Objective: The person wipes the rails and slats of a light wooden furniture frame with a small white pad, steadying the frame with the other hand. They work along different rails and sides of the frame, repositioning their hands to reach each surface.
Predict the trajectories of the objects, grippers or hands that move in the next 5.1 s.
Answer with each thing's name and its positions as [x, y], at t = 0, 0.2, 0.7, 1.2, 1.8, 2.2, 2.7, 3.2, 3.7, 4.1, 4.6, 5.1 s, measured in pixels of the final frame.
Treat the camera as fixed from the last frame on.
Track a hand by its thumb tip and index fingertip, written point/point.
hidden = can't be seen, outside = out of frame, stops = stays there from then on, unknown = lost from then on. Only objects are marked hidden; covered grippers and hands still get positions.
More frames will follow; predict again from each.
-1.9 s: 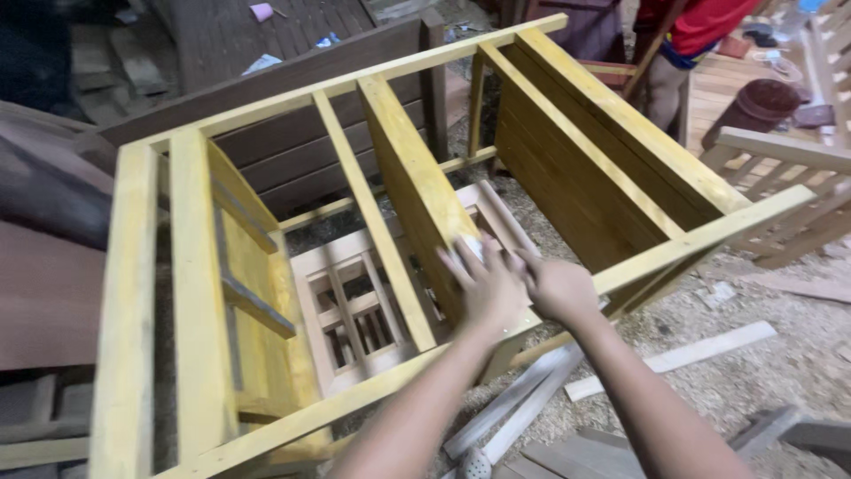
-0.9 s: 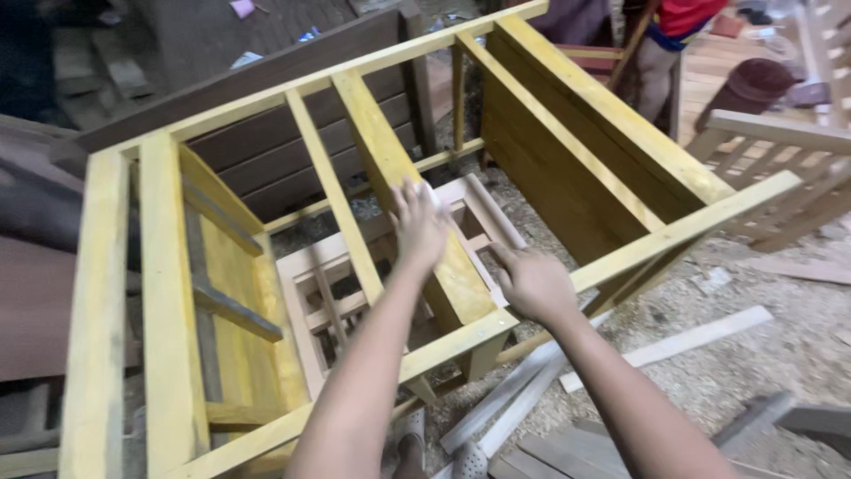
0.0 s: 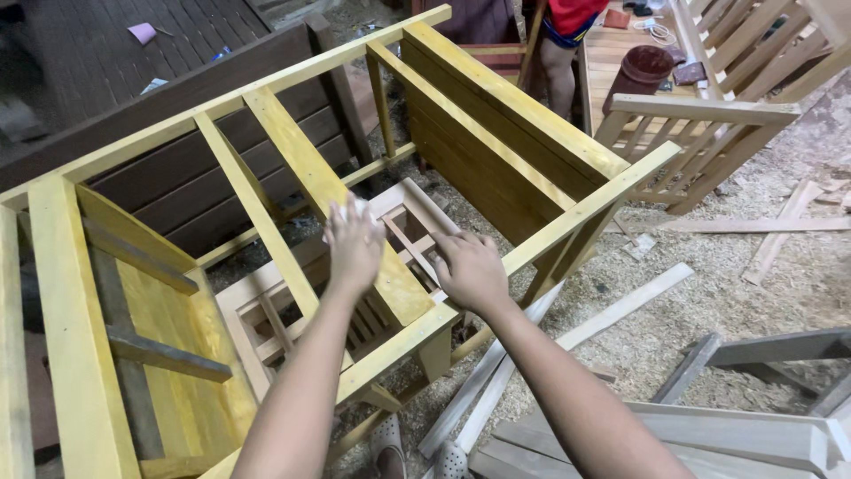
small sandpaper sheet, white with a reddish-brown side: [350, 216] [357, 230] [373, 258] [385, 270] [358, 218] [324, 182] [278, 125] [264, 116] [273, 125] [259, 109] stops
left hand: [384, 227]/[372, 203] [393, 246]/[388, 243] [405, 260]/[394, 239] [415, 272]/[401, 244] [391, 232]/[366, 212] [346, 188]/[309, 173] [297, 130]/[269, 123] [276, 114]/[250, 116] [287, 122]/[254, 119] [268, 102]/[250, 101] stops
right hand: [438, 260]/[437, 233] [437, 260]/[436, 233] [438, 262]/[433, 234] [440, 262]/[431, 235] [436, 264]/[430, 240] [378, 208]/[380, 188] [325, 183]/[333, 167] [327, 177]/[334, 166] [278, 124]/[289, 114] [270, 134]/[282, 119] [272, 124]/[282, 117] [270, 122]/[281, 115]

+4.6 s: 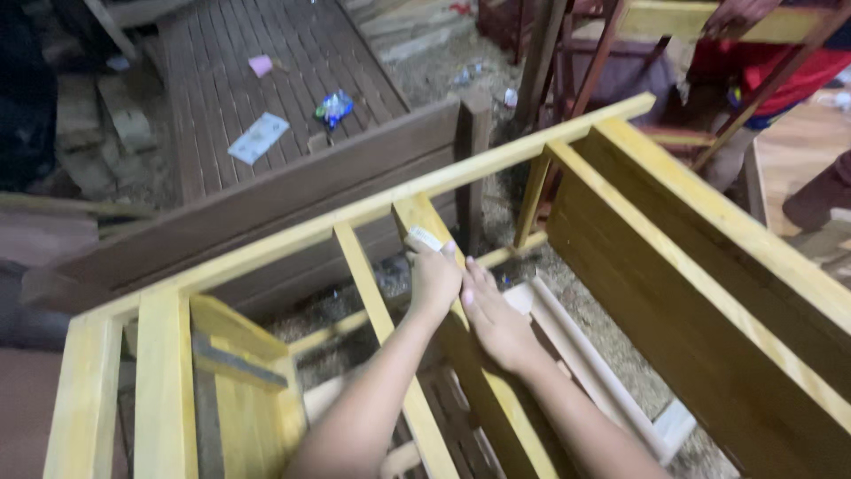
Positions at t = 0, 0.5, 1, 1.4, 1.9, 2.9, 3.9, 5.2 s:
small sandpaper sheet, white with a reddish-brown side: [425, 239] [421, 234] [407, 210] [414, 216] [411, 221] [458, 310] [497, 372] [441, 249]
left hand: [440, 226]/[405, 222] [439, 227]/[405, 222] [438, 222]/[388, 216] [442, 224]/[398, 212] [435, 221]/[390, 213] [474, 316]/[448, 298] [531, 376]/[476, 354] [464, 261]/[453, 235]
right hand: [464, 297]/[465, 269] [463, 296]/[465, 267] [457, 300]/[463, 267] [465, 294]/[468, 266] [477, 290]/[473, 267] [521, 376]/[515, 334] [604, 468]/[564, 429] [524, 371]/[523, 341]

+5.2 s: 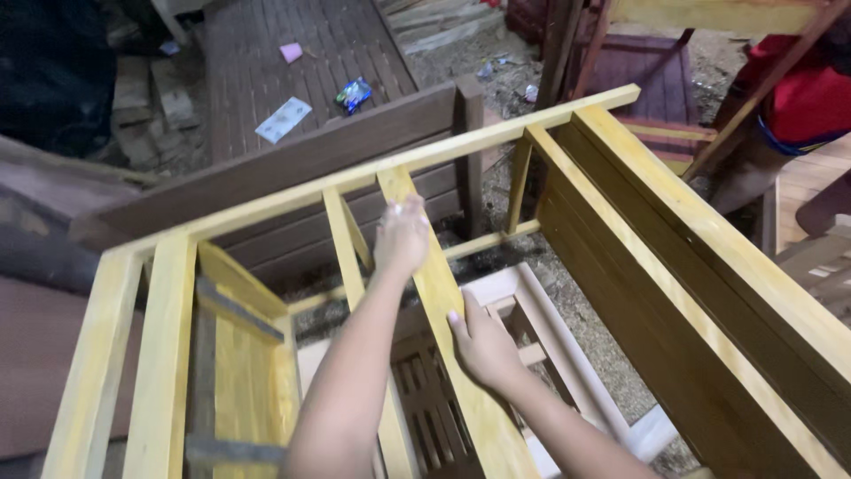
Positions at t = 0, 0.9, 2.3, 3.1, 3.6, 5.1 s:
small sandpaper sheet, white with a reddish-brown side: [403, 210] [399, 233] [392, 223] [381, 184] [386, 193] [412, 283]
left hand: [421, 221]/[415, 199] [419, 245]/[417, 219] [423, 212]/[419, 192] [418, 179]/[414, 170] [422, 191]/[420, 188] [403, 229]/[401, 240]
right hand: [454, 313]/[463, 292] [429, 263]/[443, 234] [430, 264]/[442, 233] [431, 265]/[443, 236] [437, 266]/[447, 240] [464, 241]/[438, 227]

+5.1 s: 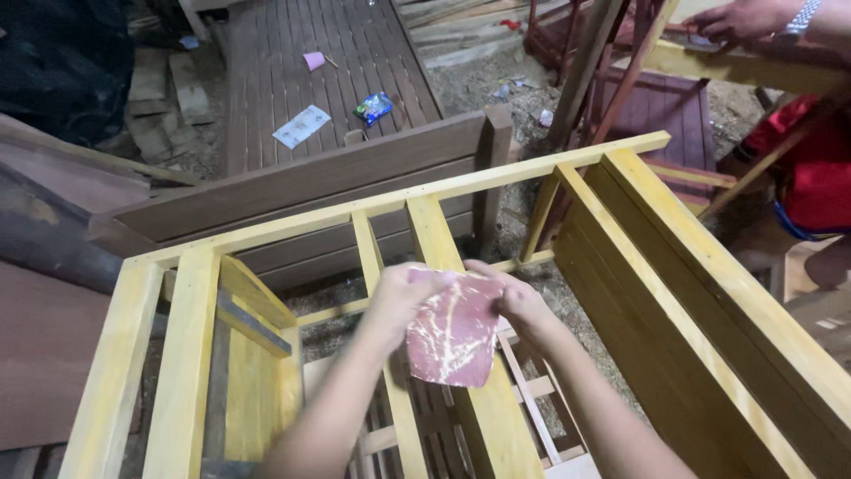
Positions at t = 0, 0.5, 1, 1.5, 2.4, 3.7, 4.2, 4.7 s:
small sandpaper sheet, white with a reddish-brown side: [452, 327] [454, 295] [528, 257] [434, 219] [425, 204] [430, 206] [440, 204] [441, 202]
left hand: [448, 274]/[444, 283] [436, 238]/[444, 255] [449, 247]/[434, 242] [408, 271]/[371, 234] [411, 262]/[401, 221] [410, 257]/[401, 222] stops
right hand: [509, 292]/[476, 269] [497, 262]/[470, 267] [528, 263]/[517, 251] [430, 245]/[438, 214] [428, 229]/[431, 201] [434, 229]/[437, 205] [439, 218]/[432, 205] [442, 209]/[433, 205]

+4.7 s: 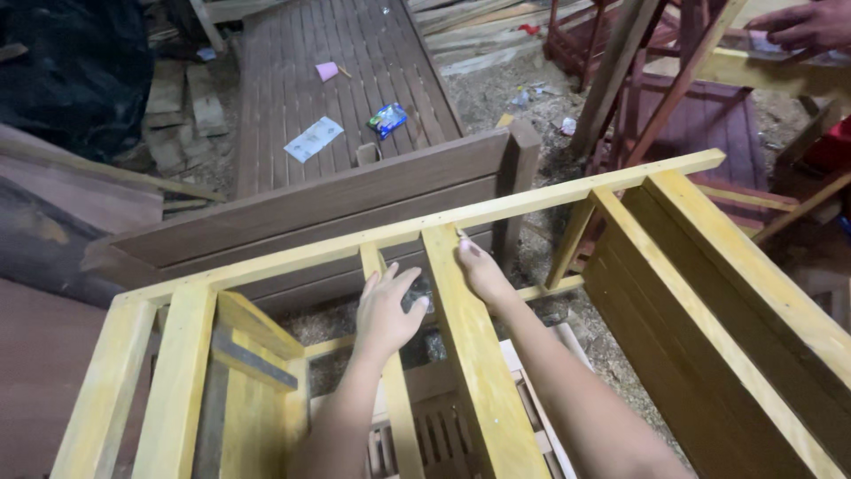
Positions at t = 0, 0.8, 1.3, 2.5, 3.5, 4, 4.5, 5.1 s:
small sandpaper sheet, white with a reddish-brown side: [461, 237] [477, 280] [461, 258] [475, 282] [512, 410] [492, 360] [489, 378] [482, 394]
left hand: [427, 302]/[419, 271] [428, 304]/[418, 276] [424, 305]/[417, 274] [418, 304]/[417, 284] [405, 302]/[410, 283] [437, 434]/[438, 395] [434, 439]/[437, 407] [434, 438]/[436, 415]
right hand: [463, 247]/[452, 238] [475, 297]/[470, 273] [453, 275]/[457, 244] [440, 299]/[440, 267] [478, 440]/[467, 394] [476, 400]/[464, 357] [470, 415]/[455, 375] [483, 428]/[469, 390]

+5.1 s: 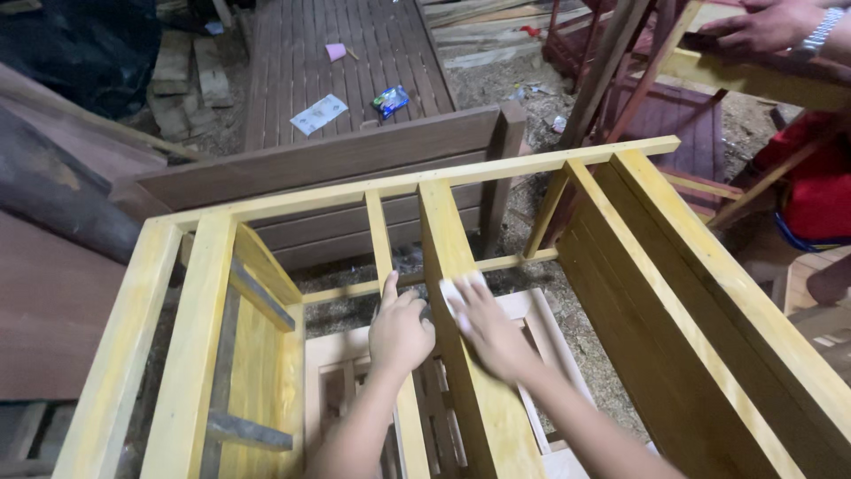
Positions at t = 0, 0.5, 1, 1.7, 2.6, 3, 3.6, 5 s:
small sandpaper sheet, white with a reddish-brown side: [460, 291] [470, 306] [464, 296] [474, 263] [474, 255] [477, 290] [474, 321] [494, 355]
left hand: [420, 321]/[422, 307] [427, 320]/[425, 302] [428, 318]/[428, 301] [426, 315]/[427, 300] [426, 315]/[427, 299] [428, 318]/[428, 303] [425, 317]/[427, 303] [430, 341]/[427, 321]
right hand: [458, 314]/[450, 290] [479, 322]/[477, 290] [470, 312]/[470, 279] [489, 274]/[472, 264] [483, 265]/[469, 262] [490, 317]/[483, 293] [476, 352]/[479, 312] [469, 379]/[468, 343]

